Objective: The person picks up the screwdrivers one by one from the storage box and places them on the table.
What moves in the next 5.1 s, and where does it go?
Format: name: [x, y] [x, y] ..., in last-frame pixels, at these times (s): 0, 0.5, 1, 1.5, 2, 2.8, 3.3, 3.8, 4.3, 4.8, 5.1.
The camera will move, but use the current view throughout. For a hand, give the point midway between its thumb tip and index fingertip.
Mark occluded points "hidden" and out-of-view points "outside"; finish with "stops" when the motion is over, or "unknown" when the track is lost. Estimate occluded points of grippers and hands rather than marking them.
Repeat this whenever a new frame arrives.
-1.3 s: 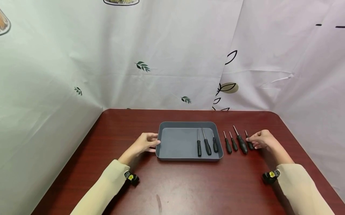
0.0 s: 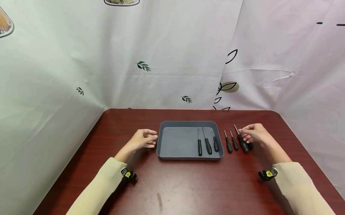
left hand: [154, 137] [156, 135] [163, 138] [170, 140] [176, 140] [182, 143] [186, 146] [190, 145] [192, 145] [194, 145] [197, 144]
right hand: [239, 132] [230, 133] [221, 135] [217, 136] stops

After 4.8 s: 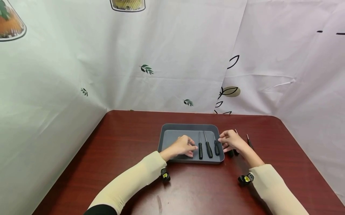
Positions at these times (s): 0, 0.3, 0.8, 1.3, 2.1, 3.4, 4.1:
black-handled screwdriver: [201, 146] [201, 146] [201, 146] [201, 147] [200, 148] [197, 146] [193, 144]

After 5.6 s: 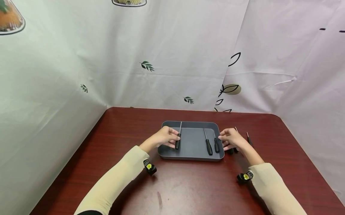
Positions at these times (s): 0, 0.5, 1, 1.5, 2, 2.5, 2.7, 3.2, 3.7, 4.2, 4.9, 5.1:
black-handled screwdriver: [179, 137] [172, 136] [167, 133] [159, 130] [154, 131] [153, 133] [153, 135] [153, 136] stops
left hand: [178, 138] [170, 136] [164, 133] [156, 130] [151, 132] [149, 134] [149, 135] [150, 136] stops

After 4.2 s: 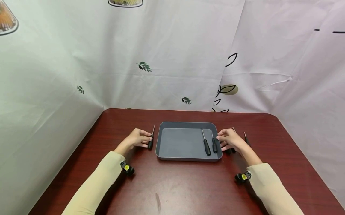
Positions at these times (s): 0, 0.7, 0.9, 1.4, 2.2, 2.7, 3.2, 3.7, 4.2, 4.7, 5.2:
left hand: [148, 139] [148, 139] [148, 139] [146, 139] [146, 137] [149, 136] [154, 136] [157, 135] [160, 135] [167, 135] [173, 136]

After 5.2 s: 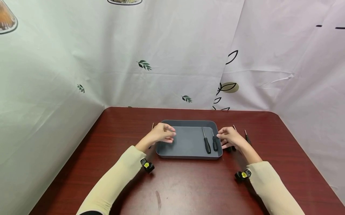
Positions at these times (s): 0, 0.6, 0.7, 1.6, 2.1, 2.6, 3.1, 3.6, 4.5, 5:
left hand: [173, 134] [179, 136] [181, 136] [193, 137] [198, 140] [201, 140] [205, 140] [206, 142] stops

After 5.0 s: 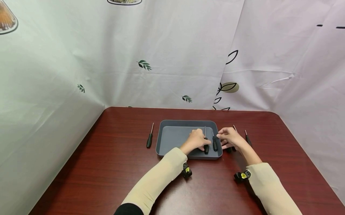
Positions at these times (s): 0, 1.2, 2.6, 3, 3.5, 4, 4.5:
black-handled screwdriver: [206, 142] [202, 140] [194, 136] [192, 135] [186, 133] [178, 131] [170, 129]
left hand: [206, 144] [202, 140] [193, 136] [191, 136] [184, 134] [177, 132] [168, 129]

